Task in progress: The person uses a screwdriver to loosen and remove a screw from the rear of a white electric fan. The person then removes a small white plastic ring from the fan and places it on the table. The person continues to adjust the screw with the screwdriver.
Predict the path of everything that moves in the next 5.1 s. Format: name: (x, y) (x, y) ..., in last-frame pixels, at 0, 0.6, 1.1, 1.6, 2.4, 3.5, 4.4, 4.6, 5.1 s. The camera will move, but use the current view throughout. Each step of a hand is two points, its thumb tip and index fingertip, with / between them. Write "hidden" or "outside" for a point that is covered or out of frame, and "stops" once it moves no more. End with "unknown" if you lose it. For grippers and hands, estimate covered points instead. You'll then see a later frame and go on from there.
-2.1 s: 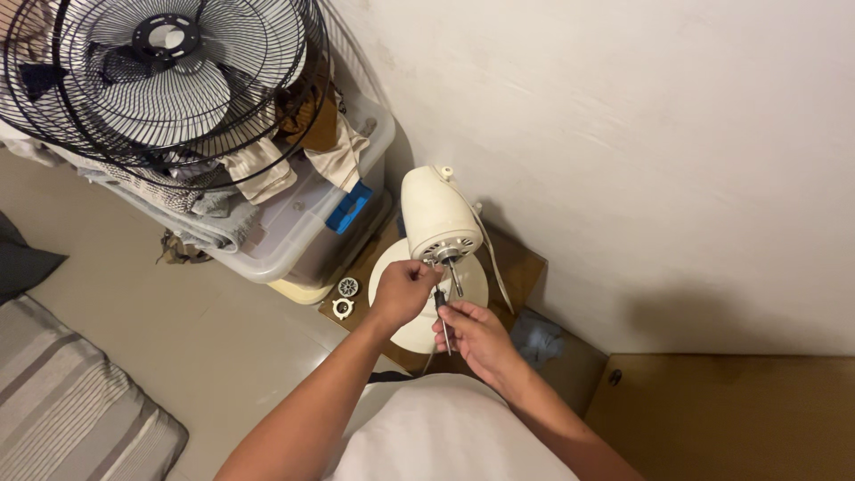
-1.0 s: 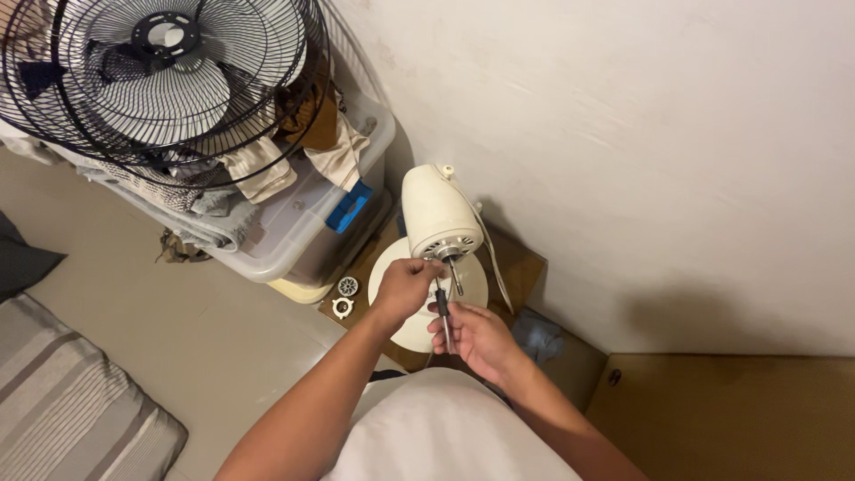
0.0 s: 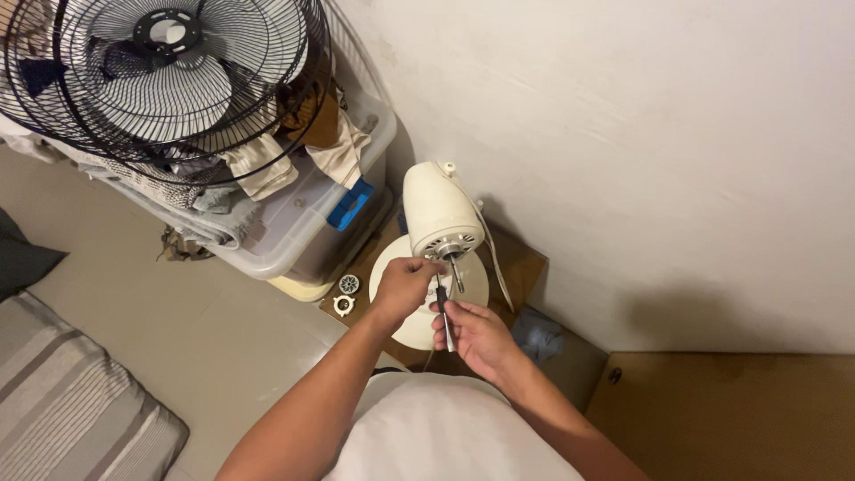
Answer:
black-handled screwdriver: (442, 301) (445, 298) (442, 301) (444, 301) (445, 300) (449, 323) (415, 315) stops
left hand: (437, 267)/(444, 275) (442, 265)/(443, 279) (439, 265)/(444, 275) (437, 255)/(441, 271) (433, 257)/(438, 267) (400, 291)/(408, 297) (348, 316)/(347, 319) (352, 310)/(349, 312) (358, 313)/(351, 319)
right hand: (451, 303)/(436, 311) (446, 303)/(439, 307) (454, 299)/(441, 309) (445, 309)/(438, 312) (448, 309)/(441, 313) (456, 331)/(441, 336) (418, 320)/(411, 325) stops

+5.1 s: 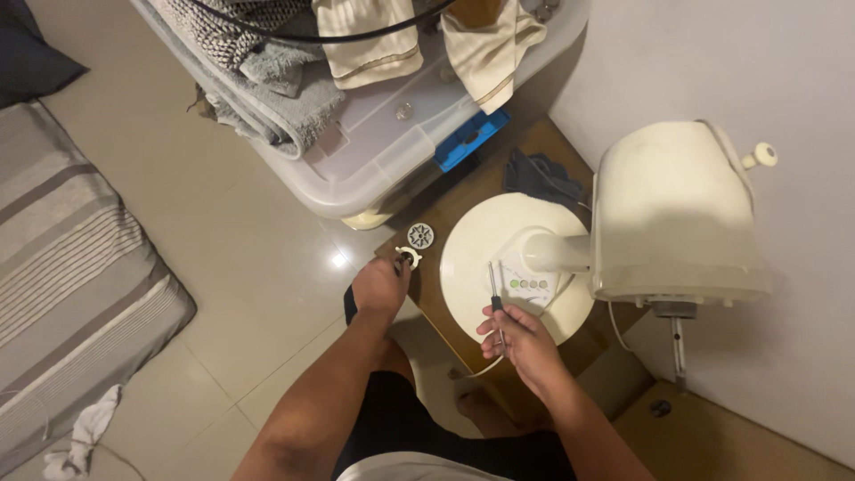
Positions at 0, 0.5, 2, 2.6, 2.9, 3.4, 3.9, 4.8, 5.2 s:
black-handled screwdriver: (496, 303) (503, 308) (651, 364) (685, 357) (698, 358) (698, 354) (622, 340) (577, 333) (570, 320)
left hand: (408, 264)/(395, 267) (415, 280)/(406, 275) (628, 315)/(632, 341) (680, 318)/(646, 343) (683, 329)/(652, 347) (670, 329)/(655, 352) (612, 311)/(589, 310) (655, 182)/(523, 89) (653, 189)/(549, 94)
right hand: (499, 313)/(484, 314) (504, 321)/(488, 320) (660, 388)/(616, 381) (695, 378)/(656, 380) (707, 382)/(666, 381) (711, 375)/(668, 378) (632, 356)/(598, 366) (582, 348)/(551, 346) (577, 337)/(543, 332)

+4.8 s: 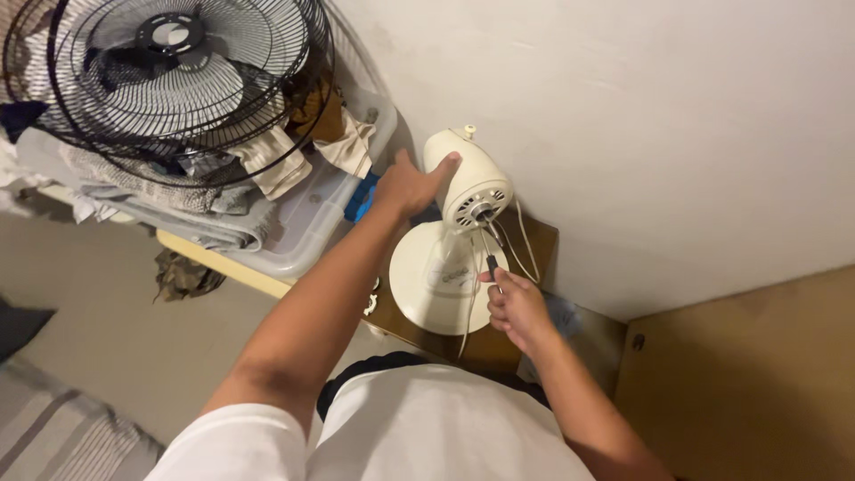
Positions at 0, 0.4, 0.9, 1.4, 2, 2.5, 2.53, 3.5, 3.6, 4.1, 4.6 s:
left hand: (458, 158)/(396, 154) (461, 162)/(412, 152) (460, 164)/(413, 155) (457, 165)/(410, 153) (457, 164)/(410, 153) (457, 163)/(409, 152) (457, 163)/(409, 152) (457, 162)/(413, 154) stops

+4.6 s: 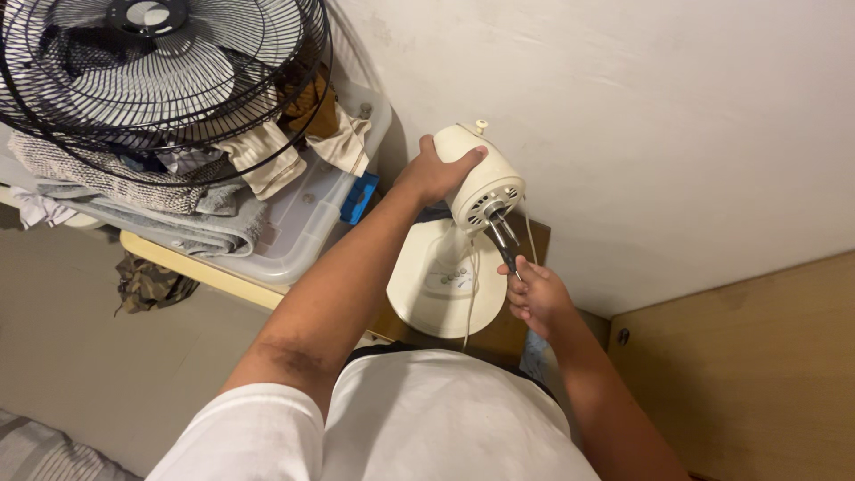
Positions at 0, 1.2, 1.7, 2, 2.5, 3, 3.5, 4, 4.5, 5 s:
black-handled screwdriver: (508, 255) (512, 254) (509, 253) (508, 250) (508, 249) (517, 252) (526, 251) stops
left hand: (484, 152)/(429, 145) (484, 156)/(429, 148) (483, 157)/(429, 151) (484, 159)/(428, 150) (484, 158)/(426, 148) (424, 213)/(413, 227) (520, 238)/(514, 258) (516, 229)/(519, 244) (523, 227)/(519, 241) (526, 232)/(516, 251)
right hand: (521, 257)/(501, 272) (523, 257)/(506, 274) (519, 254)/(506, 267) (516, 252)/(508, 267) (506, 255)/(515, 262) (515, 257)/(518, 271) (519, 258)/(529, 256) (540, 264)/(520, 279) (539, 267)/(526, 277) (543, 258)/(531, 273)

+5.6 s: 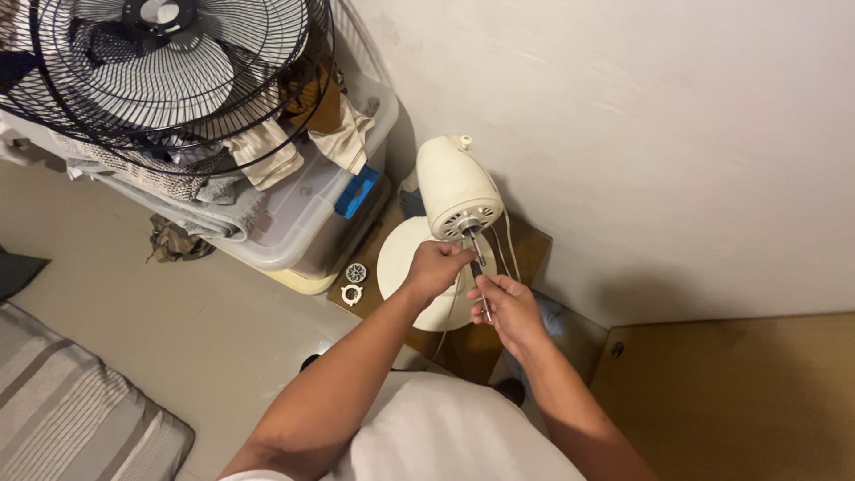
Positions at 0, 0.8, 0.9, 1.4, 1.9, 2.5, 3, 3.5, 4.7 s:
right hand: (481, 278)/(476, 286) (488, 278)/(476, 285) (483, 281)/(469, 284) (488, 273)/(477, 286) (484, 274)/(487, 270) (484, 269)/(483, 271) (480, 268)/(475, 272) (477, 275)/(471, 280) (469, 263)/(463, 268)

